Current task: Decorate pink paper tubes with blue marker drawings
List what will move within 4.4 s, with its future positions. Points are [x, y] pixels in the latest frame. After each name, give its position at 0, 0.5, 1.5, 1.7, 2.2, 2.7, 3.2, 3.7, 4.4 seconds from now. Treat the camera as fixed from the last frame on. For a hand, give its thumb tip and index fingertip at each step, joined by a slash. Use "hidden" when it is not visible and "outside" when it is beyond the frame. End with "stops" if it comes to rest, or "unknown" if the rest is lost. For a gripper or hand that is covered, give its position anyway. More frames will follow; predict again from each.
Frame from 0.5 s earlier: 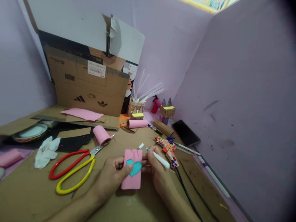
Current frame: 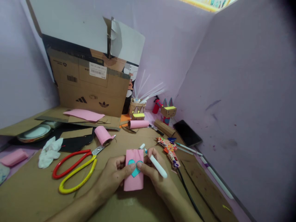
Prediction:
pink paper tube: [134, 170] [134, 163] [134, 166] [133, 166] [131, 172] [135, 175] [136, 175] [137, 179] [138, 173]
blue paper heart: [135, 168] [135, 166] [135, 164] [134, 165] [135, 172] [135, 178] [136, 177] [137, 177] [138, 171]
white marker with blue tip: [157, 165] [157, 173] [157, 163] [156, 163] [162, 164] [157, 173] [156, 177] [157, 172] [161, 166]
left hand: [140, 164]/[138, 169] [131, 168]/[138, 161] [137, 164]/[140, 157] [138, 166]/[139, 156] [135, 171]/[137, 165] [137, 179]/[139, 174] [140, 178]/[142, 176] [143, 176]/[141, 180] [143, 171]/[141, 174]
right hand: [139, 164]/[149, 160] [139, 167]/[151, 165] [139, 163]/[149, 159] [138, 162]/[148, 159] [142, 165]/[154, 155] [138, 181]/[146, 164] [139, 176]/[148, 171] [138, 176]/[149, 167] [144, 164]/[155, 156]

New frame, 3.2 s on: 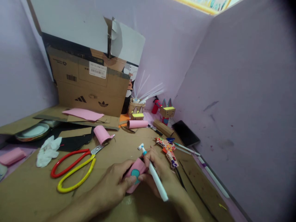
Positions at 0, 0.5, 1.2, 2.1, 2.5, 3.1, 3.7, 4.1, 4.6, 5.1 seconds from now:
pink paper tube: [135, 175] [136, 178] [137, 172] [143, 163] [137, 167] [134, 169] [132, 171] [135, 161] [141, 156] [141, 155]
blue paper heart: [135, 176] [136, 176] [137, 170] [120, 149] [120, 149] [120, 149] [120, 149] [120, 150] [120, 151] [124, 153]
white marker with blue tip: [155, 176] [156, 172] [160, 165] [161, 157] [156, 164] [155, 164] [154, 166] [156, 163] [161, 160] [161, 159]
left hand: [139, 177]/[140, 175] [142, 175]/[140, 180] [142, 170]/[140, 173] [126, 155]/[120, 144] [141, 176]/[140, 172] [137, 166]/[135, 159] [134, 161]/[132, 159] [124, 149]/[121, 151] [118, 151]/[120, 147] [125, 150]/[121, 148]
right hand: [138, 176]/[147, 170] [137, 175]/[147, 166] [143, 164]/[154, 156] [142, 164]/[156, 149] [135, 168]/[150, 155] [133, 171]/[146, 159] [133, 169]/[146, 160] [137, 164]/[148, 159] [144, 156]/[154, 154] [143, 156]/[154, 154]

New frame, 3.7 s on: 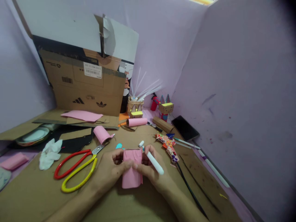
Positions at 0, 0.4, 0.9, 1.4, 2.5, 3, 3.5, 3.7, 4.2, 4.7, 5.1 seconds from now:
pink paper tube: [132, 168] [136, 158] [141, 153] [141, 152] [138, 161] [142, 165] [143, 160] [143, 165] [137, 158] [140, 157] [138, 159]
blue paper heart: [119, 146] [120, 148] [121, 150] [124, 151] [119, 154] [124, 148] hidden hidden hidden [130, 155] [136, 164]
white marker with blue tip: [154, 162] [156, 159] [161, 156] [161, 155] [154, 157] [158, 158] [156, 164] [162, 164] [158, 157] [162, 157] [157, 159]
left hand: [134, 159]/[132, 157] [123, 147]/[121, 150] [118, 150]/[121, 146] [125, 148]/[121, 146] [130, 156]/[126, 160] [135, 168]/[131, 151] [141, 165]/[145, 156] [136, 159]/[144, 156] [142, 164]/[143, 161] [136, 159]/[136, 157] [137, 159]/[130, 146]
right hand: [134, 166]/[146, 157] [137, 162]/[148, 156] [144, 153]/[154, 151] [143, 153]/[154, 151] [142, 163]/[145, 146] [142, 159]/[154, 149] [145, 182]/[151, 154] [150, 180]/[150, 154] [147, 152]/[151, 152] [144, 156]/[154, 152] [138, 158]/[150, 154]

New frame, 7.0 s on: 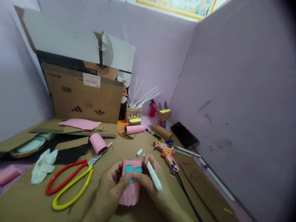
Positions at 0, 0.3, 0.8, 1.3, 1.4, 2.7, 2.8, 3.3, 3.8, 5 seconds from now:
pink paper tube: [131, 183] [130, 180] [130, 180] [131, 180] [131, 181] [131, 178] [131, 178] [131, 177] [129, 177] [123, 170]
blue paper heart: [133, 172] [132, 170] [132, 172] [131, 173] [131, 173] [131, 175] [132, 175] [131, 172] [128, 172] [123, 164]
left hand: [134, 169]/[134, 163] [136, 168]/[133, 164] [136, 171]/[135, 166] [138, 172]/[139, 168] [137, 171]/[140, 168] [138, 176]/[139, 166] [138, 176]/[139, 166] [139, 174]/[136, 178] [138, 173]/[135, 177] [131, 165]/[128, 167]
right hand: [134, 172]/[146, 166] [134, 172]/[145, 166] [134, 172]/[145, 166] [133, 174]/[145, 167] [133, 174]/[146, 167] [134, 173]/[146, 166] [134, 173]/[146, 166] [134, 171]/[147, 168] [137, 167]/[147, 165] [137, 169]/[141, 161]

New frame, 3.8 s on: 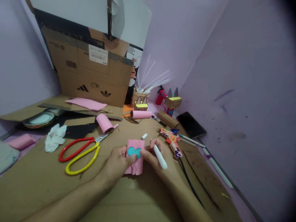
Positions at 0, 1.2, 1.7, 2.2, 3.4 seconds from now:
pink paper tube: [135, 157] [129, 150] [129, 149] [128, 146] [124, 143]
blue paper heart: [134, 152] [129, 145] [129, 145] [127, 141] [122, 137]
white marker with blue tip: [160, 156] [161, 153] [151, 166] [161, 152] [176, 145]
left hand: [144, 154]/[140, 157] [137, 146]/[134, 148] [138, 146]/[132, 149] [137, 142]/[133, 143] [125, 140]/[126, 132]
right hand: [143, 149]/[153, 148] [144, 150]/[147, 144] [129, 163]/[142, 159] [145, 144]/[151, 146] [170, 131]/[163, 137]

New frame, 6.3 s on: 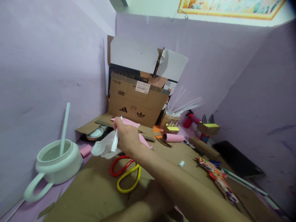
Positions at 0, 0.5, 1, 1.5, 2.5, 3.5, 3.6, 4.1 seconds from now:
pink paper tube: hidden hidden [186, 182] [193, 191] [186, 176] [187, 177] [188, 177] [190, 177]
blue paper heart: hidden hidden [185, 176] [188, 172] [180, 167] [175, 163] [176, 164] [177, 166]
white marker with blue tip: [116, 137] [136, 119] [224, 182] [220, 192] [207, 190] [211, 187] [211, 188] [203, 189]
crumpled white tissue: [104, 145] [111, 159] stops
right hand: [117, 134]/[114, 128] [127, 113]/[134, 117] [207, 167]/[209, 172] [205, 190]/[202, 181] [190, 178]/[193, 176] [195, 178]/[199, 176] [194, 181]/[199, 176] [189, 182]/[198, 176]

